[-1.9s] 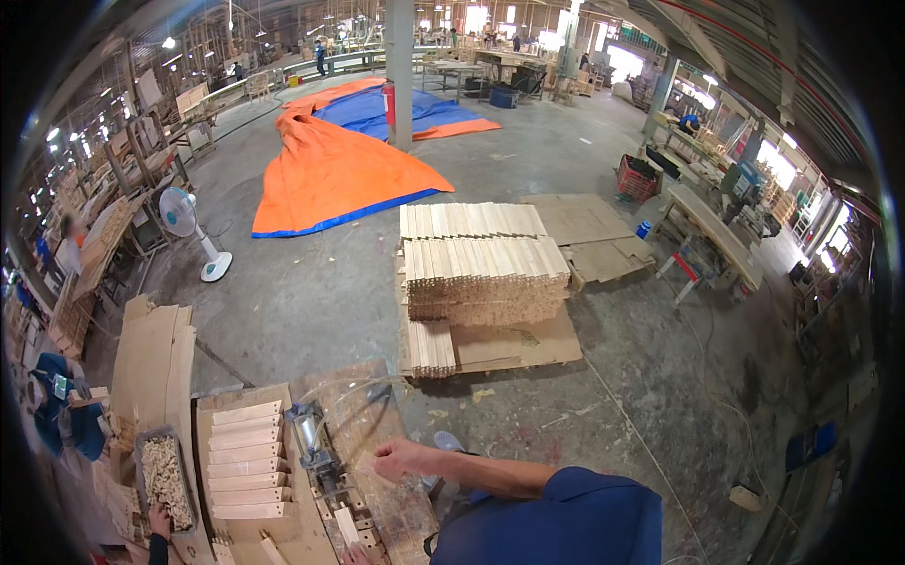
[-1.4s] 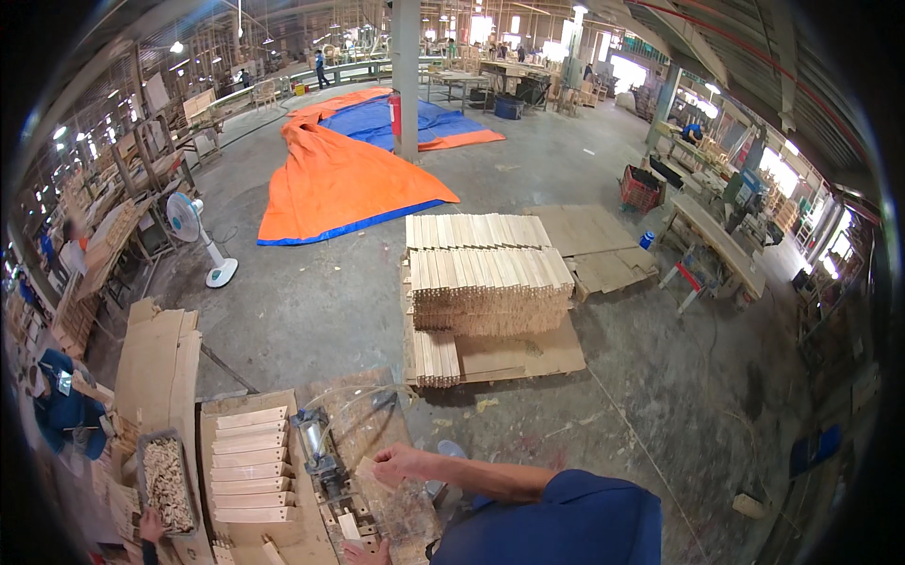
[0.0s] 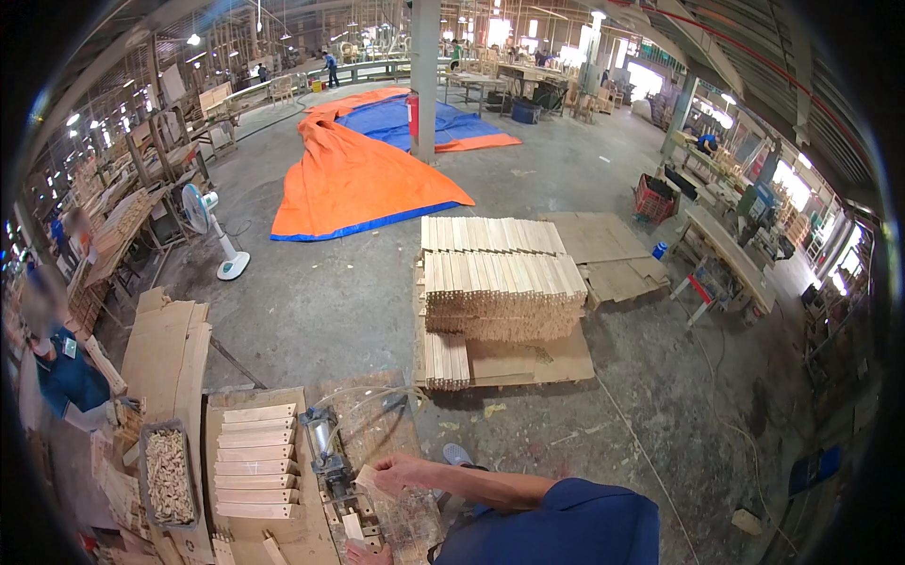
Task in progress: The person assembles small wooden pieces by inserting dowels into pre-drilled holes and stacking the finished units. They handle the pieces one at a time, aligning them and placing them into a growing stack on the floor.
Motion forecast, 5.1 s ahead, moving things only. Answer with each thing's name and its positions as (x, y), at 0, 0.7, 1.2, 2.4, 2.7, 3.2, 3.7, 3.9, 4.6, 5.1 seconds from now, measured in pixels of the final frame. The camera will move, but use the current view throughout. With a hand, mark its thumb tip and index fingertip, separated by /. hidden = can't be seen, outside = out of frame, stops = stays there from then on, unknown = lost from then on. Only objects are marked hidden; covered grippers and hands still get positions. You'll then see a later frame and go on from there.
small flat wooden block: (371, 479) (372, 482) (366, 483) (407, 471) (388, 470) (393, 478) (386, 483) (387, 485) (389, 487) (376, 470)
drilled wooden slat with dowels: (359, 547) (359, 548) (358, 549) (372, 552) (368, 554) (370, 554) (369, 553) (370, 553) (362, 555) (353, 529)
left hand: (388, 537)/(342, 538) (387, 536)/(350, 537) (388, 535)/(344, 536) (380, 545)/(343, 542) (387, 541)/(347, 541) (387, 540)/(351, 541) (389, 541)/(351, 541) (389, 540)/(351, 541) (377, 539)/(344, 539) (370, 519)/(343, 505)
right hand: (371, 478)/(365, 481) (372, 479)/(367, 480) (367, 480)/(363, 483) (395, 466)/(391, 467) (384, 462)/(380, 463) (387, 470)/(384, 471) (382, 475)/(379, 476) (383, 478)/(380, 479) (383, 479)/(379, 481) (367, 463)/(368, 469)

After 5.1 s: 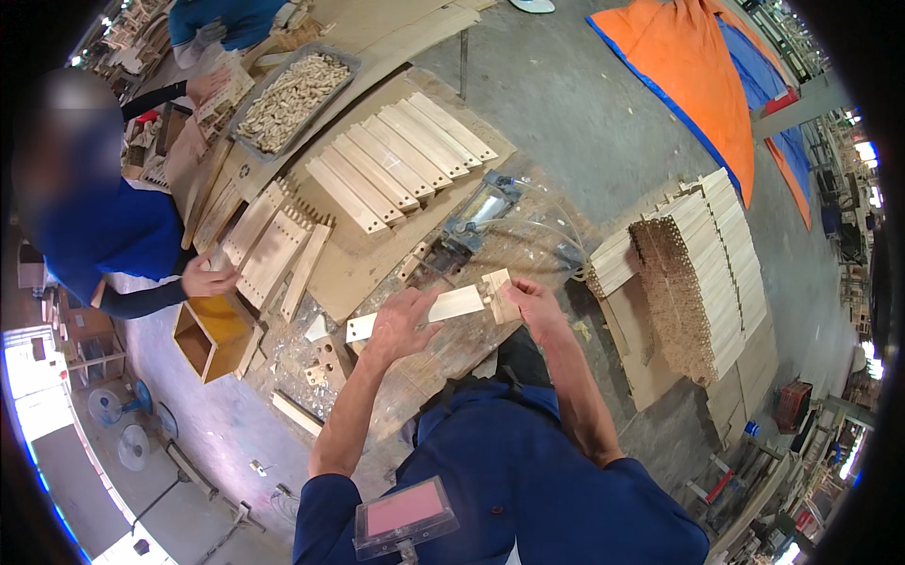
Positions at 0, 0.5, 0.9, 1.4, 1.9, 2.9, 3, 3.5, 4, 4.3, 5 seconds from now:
small flat wooden block: (501, 297) (521, 239) (568, 204) (580, 211) (551, 267) (502, 310) (495, 306) (490, 308) (475, 319) (482, 317) (504, 274)
drilled wooden slat with dowels: (416, 314) (454, 265) (463, 141) (402, 155) hidden hidden hidden hidden hidden hidden hidden
drilled wooden slat with dowels: (304, 271) (304, 271) (304, 271) (304, 271) (312, 271) (388, 322) (386, 324) (389, 323) (389, 323) (387, 321) (435, 294)
left hand: (440, 325)/(437, 289) (480, 275)/(473, 240) (461, 110)/(431, 100) (375, 156)/(360, 160) (319, 279)/(301, 260) (411, 342)/(380, 307) (409, 345)/(380, 308) (409, 345)/(383, 311) (409, 345)/(381, 310) (409, 341)/(381, 305) (446, 308)/(435, 277)
right hand: (503, 284)/(494, 286) (527, 232)/(518, 237) (571, 196)/(563, 198) (583, 204)/(577, 206) (556, 255)/(549, 254) (507, 298)/(500, 297) (501, 293)/(494, 293) (495, 299)/(490, 298) (481, 309)/(474, 310) (487, 306)/(481, 305) (507, 262)/(498, 264)

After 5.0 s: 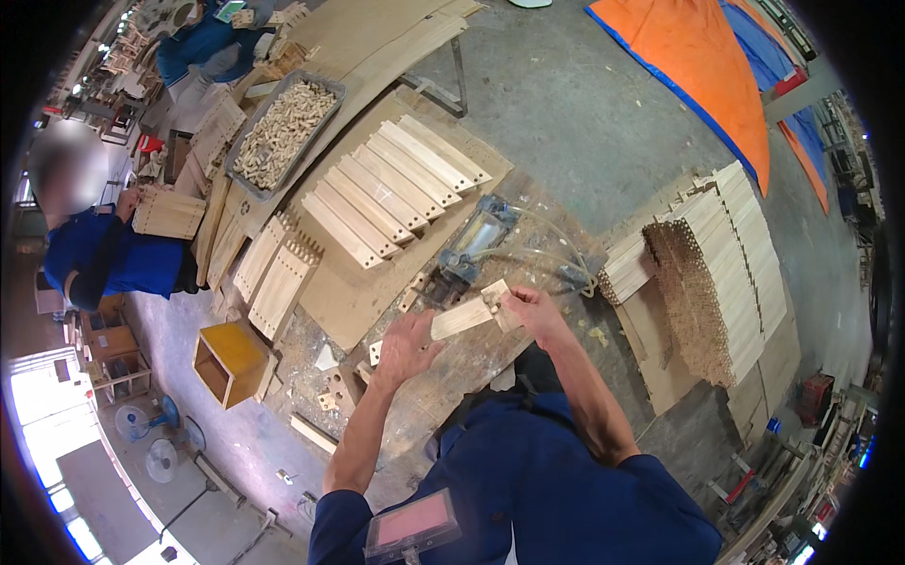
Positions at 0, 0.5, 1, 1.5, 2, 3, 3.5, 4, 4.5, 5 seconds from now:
small flat wooden block: (501, 305) (541, 233) (584, 235) (553, 244) (497, 310) (485, 351) (484, 351) (485, 361) (474, 349) (466, 345)
drilled wooden slat with dowels: (431, 329) (467, 202) (440, 143) hidden hidden hidden hidden hidden hidden hidden
drilled wooden slat with dowels: hidden hidden hidden hidden (293, 305) (390, 354) stops
left hand: (443, 342)/(431, 311) (478, 228)/(446, 197) (437, 131)/(419, 128) (323, 251)/(307, 249) (296, 301)/(294, 293) (392, 349)/(386, 332) (418, 362)/(389, 328) (420, 364)/(394, 331) stops
right hand: (503, 293)/(495, 294) (547, 221)/(537, 226) (589, 224)/(581, 225) (558, 232)/(553, 236) (507, 308)/(500, 308) (484, 342)/(479, 340) (486, 345)/(482, 343) (487, 353)/(483, 349) (478, 339)/(473, 339) (472, 334)/(468, 334)

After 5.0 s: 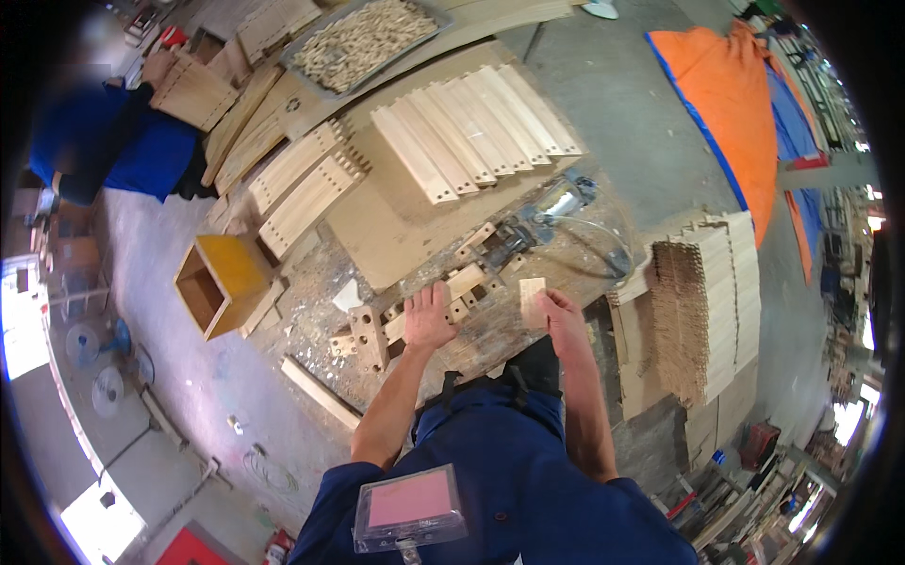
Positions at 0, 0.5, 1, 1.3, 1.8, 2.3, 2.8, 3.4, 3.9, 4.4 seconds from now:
small flat wooden block: (533, 302) (540, 309) (568, 294) (566, 276) (545, 267) (552, 268) (560, 280) (553, 316) (541, 308) (517, 302)
drilled wooden slat with dowels: (434, 302) (432, 293) (393, 155) (405, 153) (401, 147) (413, 150) stops
drilled wooden slat with dowels: hidden hidden hidden hidden hidden (318, 212) (399, 257) (435, 298) stops
left hand: (461, 322)/(441, 280) (441, 297)/(427, 272) (393, 157)/(382, 152) (416, 169)/(401, 159) (420, 136)/(379, 131) (353, 202)/(328, 189) (405, 261)/(415, 235) (454, 296)/(446, 279) (464, 320)/(443, 277) (464, 319)/(443, 275)
right hand: (544, 293)/(536, 292) (547, 302)/(536, 298) (572, 278)/(566, 279) (573, 268)/(570, 269) (551, 257)/(547, 257) (556, 260)/(552, 260) (564, 273)/(557, 269) (559, 309)/(553, 303) (546, 301)/(540, 296) (522, 294)/(514, 296)

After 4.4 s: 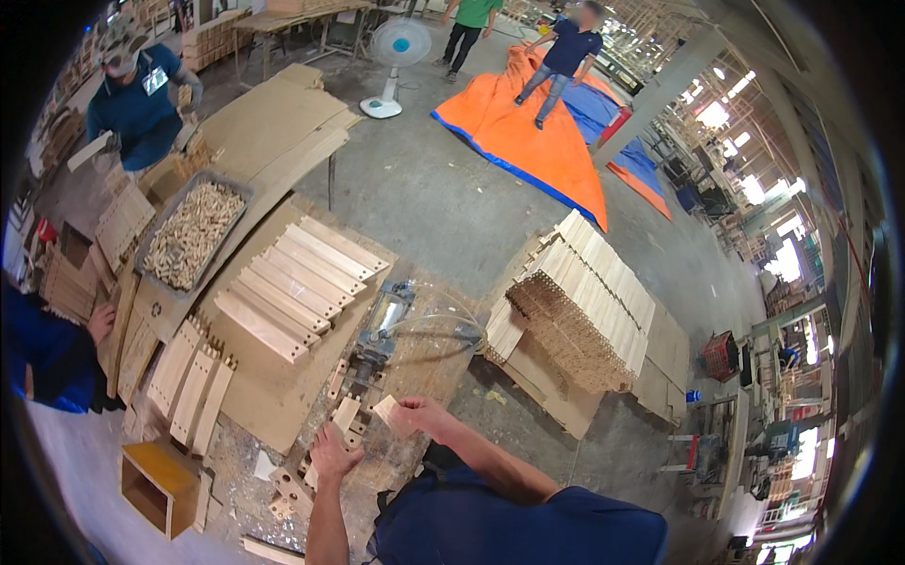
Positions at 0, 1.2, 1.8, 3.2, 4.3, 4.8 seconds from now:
small flat wooden block: (392, 415) (428, 388) (420, 359) (394, 315) (443, 388) (436, 407)
drilled wooden slat with dowels: (331, 441) (365, 434) (373, 405) (259, 318) hidden hidden
drilled wooden slat with dowels: (212, 407) (212, 407) (212, 407) (212, 407) (224, 415) (317, 421)
left hand: (362, 449)/(327, 422) (388, 438)/(378, 405) (399, 406)/(381, 377) (266, 307)/(237, 311) (239, 426)/(219, 412) (327, 414)/(312, 412)
right hand: (392, 407)/(387, 412) (428, 381)/(419, 381) (418, 351)/(412, 356) (392, 307)/(392, 311) (443, 378)/(437, 381) (440, 396)/(431, 397)

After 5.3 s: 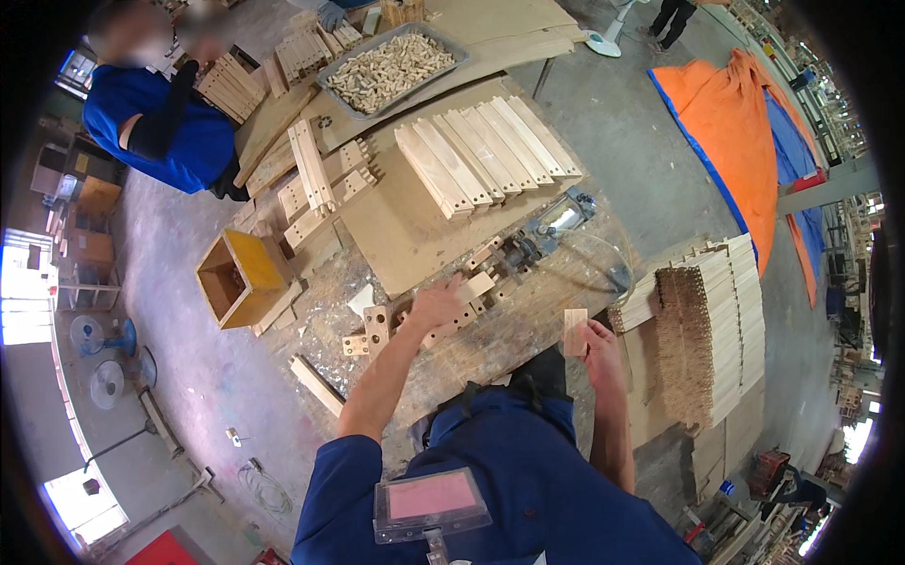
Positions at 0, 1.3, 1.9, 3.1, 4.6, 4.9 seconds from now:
small flat wooden block: (575, 332) (555, 319) (542, 310) (608, 234) (555, 291) (566, 309)
drilled wooden slat with dowels: (445, 304) (447, 310) (450, 305) (474, 157) hidden hidden
bunch of drilled wooden slats: (311, 167) (311, 167) (311, 167) (311, 167) (375, 257) (363, 234)
left hand: (472, 303)/(458, 282) (482, 323)/(461, 284) (484, 314)/(469, 281) (474, 125)/(442, 122) (376, 225)/(388, 232) (385, 231)/(358, 231)
right hand: (584, 322)/(575, 321) (561, 311)/(555, 310) (547, 301)/(539, 301) (611, 227)/(606, 229) (559, 288)/(551, 286) (569, 305)/(561, 304)

